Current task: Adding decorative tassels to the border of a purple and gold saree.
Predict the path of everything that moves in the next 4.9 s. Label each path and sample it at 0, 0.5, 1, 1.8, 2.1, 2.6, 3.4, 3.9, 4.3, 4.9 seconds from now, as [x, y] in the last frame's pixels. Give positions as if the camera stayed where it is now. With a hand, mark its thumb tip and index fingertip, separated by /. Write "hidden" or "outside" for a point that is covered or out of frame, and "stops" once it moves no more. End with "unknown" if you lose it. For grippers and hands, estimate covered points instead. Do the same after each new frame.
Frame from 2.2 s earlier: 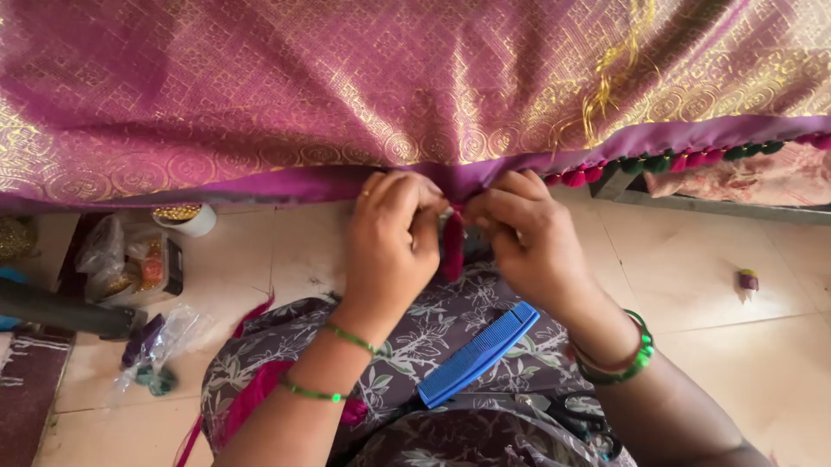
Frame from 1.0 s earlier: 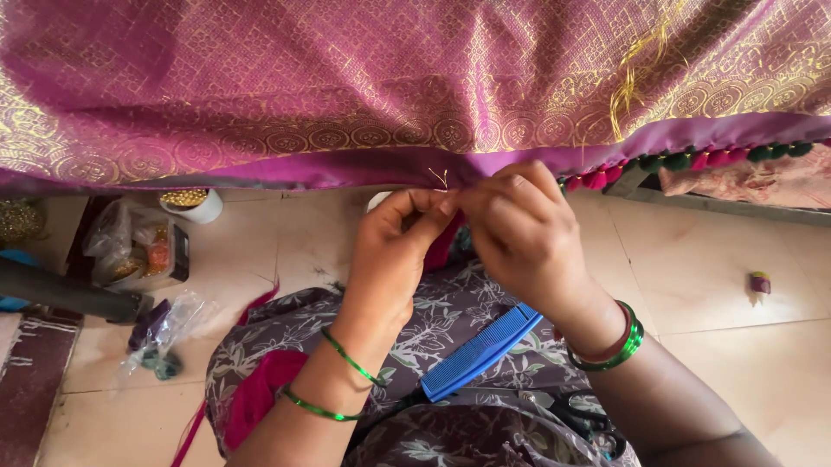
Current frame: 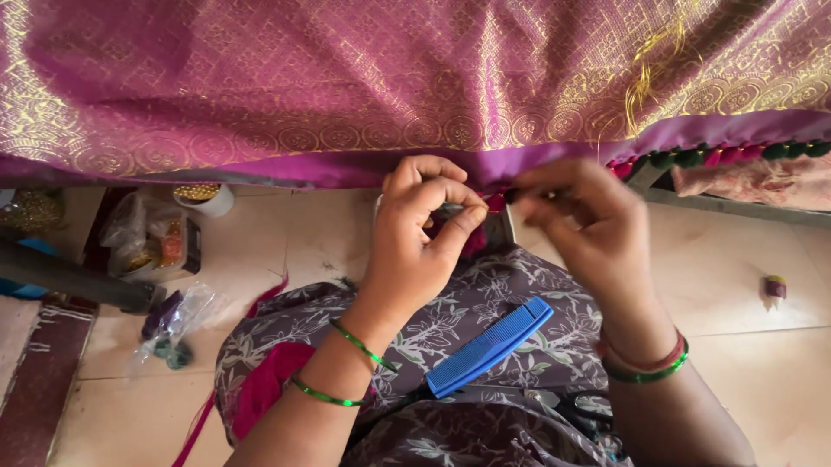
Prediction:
long magenta tassel: [475, 239] [461, 247] hidden hidden [464, 230] [463, 229] [460, 227] [458, 221] [458, 230] [461, 223]
short gold thread: [491, 205] [484, 209] [475, 200] [477, 207] [485, 201] [471, 200] stops
left hand: [481, 211]/[475, 207] [476, 209]/[469, 206] [466, 207]/[463, 202] [467, 211]/[460, 210] [455, 200]/[447, 205] [460, 202]/[452, 203] [447, 195]/[443, 199] [443, 192]/[442, 197] [445, 190]/[445, 196] [450, 195]/[447, 200]
right hand: [526, 207]/[528, 181] [497, 211]/[496, 203] [489, 209]/[489, 199] [490, 213]/[497, 203] [514, 205]/[519, 196] [475, 216]/[486, 200] [521, 194]/[517, 178] [513, 197]/[543, 171] [485, 211]/[506, 171] [500, 201]/[499, 175]

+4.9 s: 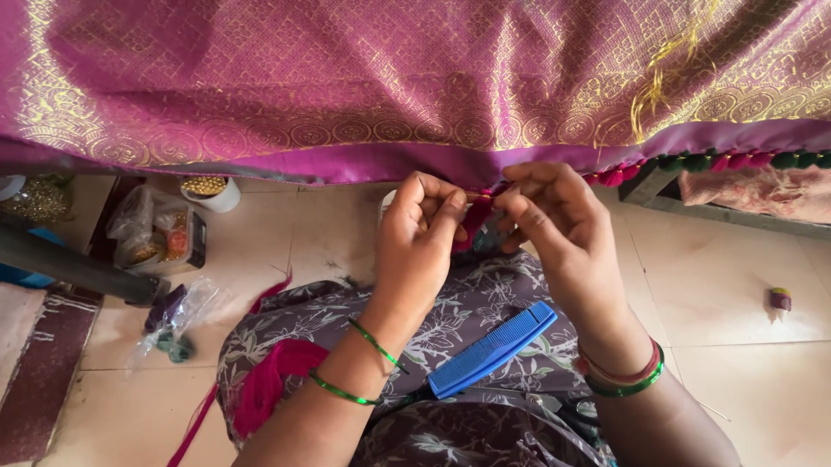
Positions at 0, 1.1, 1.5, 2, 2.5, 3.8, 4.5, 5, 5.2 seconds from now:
long magenta tassel: [473, 223] [482, 239] [465, 174] [457, 228] [478, 237] [489, 206] [480, 233] [474, 245] [478, 238]
short gold thread: [484, 195] [500, 211] hidden hidden hidden hidden hidden hidden hidden
left hand: [463, 194]/[459, 200] [442, 188]/[454, 173] [443, 194]/[430, 192] [470, 179]/[463, 187] [468, 195]/[465, 194] [492, 206]/[487, 201] [478, 197]/[483, 202] [482, 221]/[473, 212] [489, 203]/[487, 198]
right hand: [512, 202]/[513, 176] [527, 210]/[519, 204] [543, 214]/[543, 207] [500, 230]/[512, 185] [492, 196]/[481, 206] [505, 195]/[473, 191] [481, 234]/[487, 218] [492, 207]/[478, 211] [487, 215]/[471, 211]

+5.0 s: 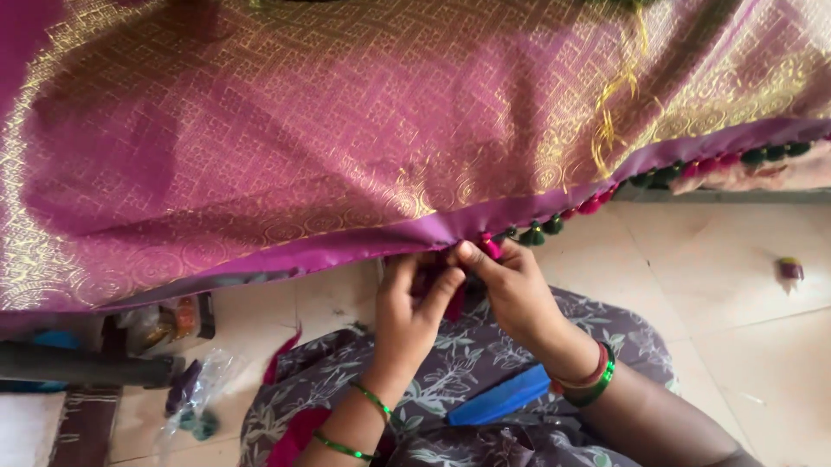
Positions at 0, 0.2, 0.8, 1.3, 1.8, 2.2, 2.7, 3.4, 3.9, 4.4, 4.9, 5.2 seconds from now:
long magenta tassel: [456, 291] [458, 284] [454, 276] [459, 277] [462, 284] [463, 289] [462, 279] [465, 278] [464, 262] [454, 277] [443, 294] hidden
gold thread strand: hidden hidden hidden hidden [513, 294] [481, 289] hidden hidden [476, 296] hidden hidden hidden
left hand: [457, 269]/[448, 259] [460, 252]/[459, 244] [458, 247]/[460, 238] [463, 242]/[457, 234] [463, 247]/[465, 253] [452, 245]/[459, 253] [451, 245]/[460, 249] [455, 245]/[462, 257] [453, 242]/[463, 247] [459, 248]/[460, 259] [447, 253]/[453, 256] [437, 255]/[447, 249]

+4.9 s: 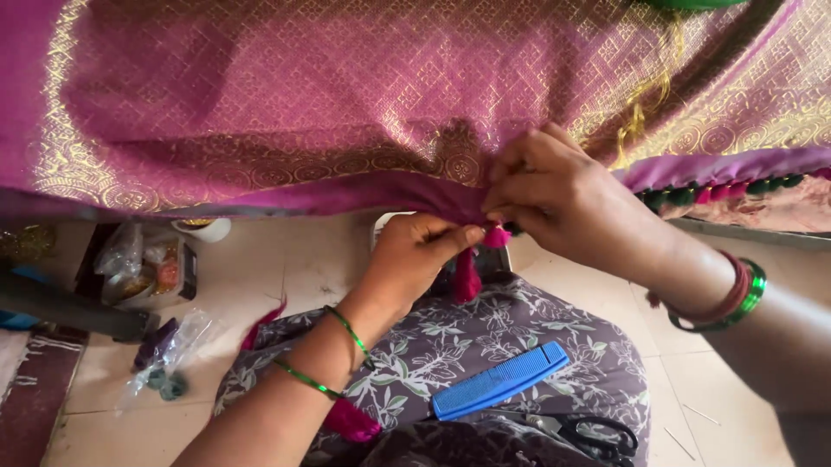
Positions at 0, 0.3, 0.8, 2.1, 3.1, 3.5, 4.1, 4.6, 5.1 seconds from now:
long magenta tassel: [466, 270] hidden hidden [444, 237] [449, 238] [451, 239] [480, 233] [480, 246] hidden
gold thread strand: hidden hidden hidden [471, 226] [459, 212] [469, 218] [480, 226] [478, 220] [475, 218]
left hand: [476, 231]/[480, 235] [465, 232]/[474, 228] [460, 223]/[455, 216] [466, 230]/[465, 229] [463, 222]/[460, 220] [472, 233]/[472, 233] [477, 238]/[467, 238] [470, 233]/[465, 229] [481, 233]/[474, 233]
right hand: [502, 217]/[491, 208] [468, 231]/[445, 218] [446, 196]/[450, 193] [474, 211]/[479, 204] [469, 211]/[458, 195] [488, 223]/[495, 209] [492, 223]/[485, 224] [492, 223]/[488, 223] [487, 221]/[492, 221]

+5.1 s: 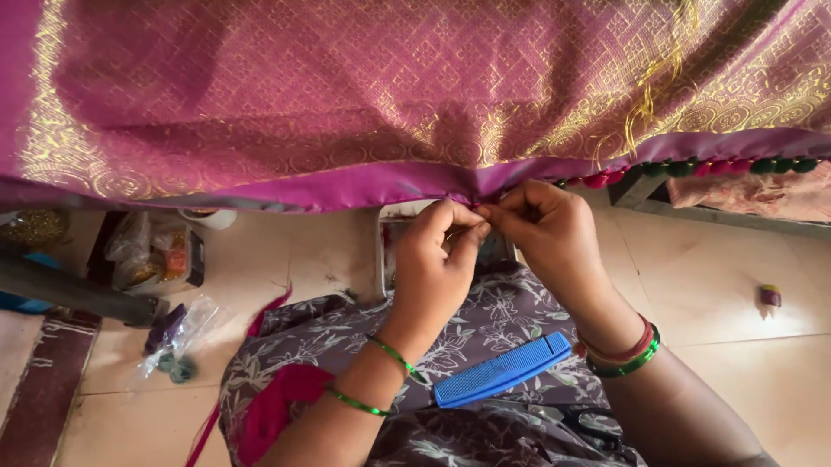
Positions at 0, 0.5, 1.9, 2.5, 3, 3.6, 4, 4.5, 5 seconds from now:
long magenta tassel: hidden hidden [487, 214] [480, 248] [476, 241] [468, 233] [468, 243] [477, 228] [460, 245]
gold thread strand: [478, 209] hidden [483, 218] [487, 207] [480, 208] [477, 209] [472, 202] [483, 205] [454, 199]
left hand: [483, 223]/[476, 224] [488, 231]/[488, 226] [488, 241]/[490, 233] [464, 215]/[477, 189] [457, 217]/[462, 207] [469, 208]/[461, 204] [451, 195]/[451, 193] [474, 218]/[474, 211] [452, 207]/[450, 207]
right hand: [490, 212]/[495, 212] [506, 218]/[502, 207] [505, 198]/[521, 197] [504, 221]/[502, 210] [501, 217]/[502, 207] [504, 218]/[493, 206] [512, 224]/[490, 209] [507, 213]/[501, 200] [480, 214]/[466, 196]

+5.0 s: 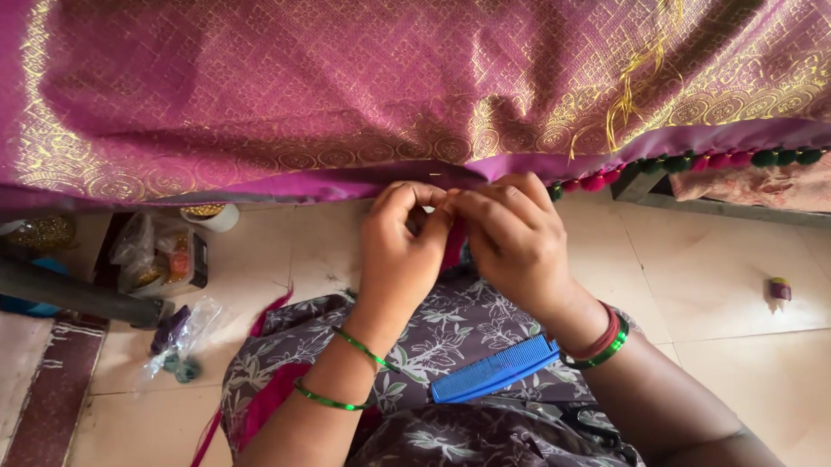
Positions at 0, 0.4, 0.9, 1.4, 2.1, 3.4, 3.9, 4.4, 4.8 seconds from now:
long magenta tassel: [454, 241] [456, 245] [459, 249] [462, 253] [471, 246] [450, 237] [451, 238] [451, 240] [453, 232]
gold thread strand: [448, 195] [460, 200] [475, 206] [484, 214] [478, 206] [454, 206] [456, 217] [458, 220] hidden
black-handled scissors: hidden hidden hidden hidden hidden [611, 380] [580, 302] [586, 298] [627, 258]
left hand: [447, 204]/[444, 203] [462, 210]/[453, 204] [471, 212]/[465, 207] [477, 219]/[472, 214] [466, 218]/[458, 218] [447, 215]/[445, 215] [450, 223]/[443, 230] [447, 226]/[446, 229] [461, 202]/[460, 207]
right hand: [474, 210]/[458, 192] [474, 202]/[466, 188] [489, 213]/[485, 201] [495, 226]/[493, 205] [514, 242]/[508, 233] [644, 433]/[639, 399] [617, 368]/[622, 353] [609, 354]/[622, 340] [652, 330]/[672, 293]

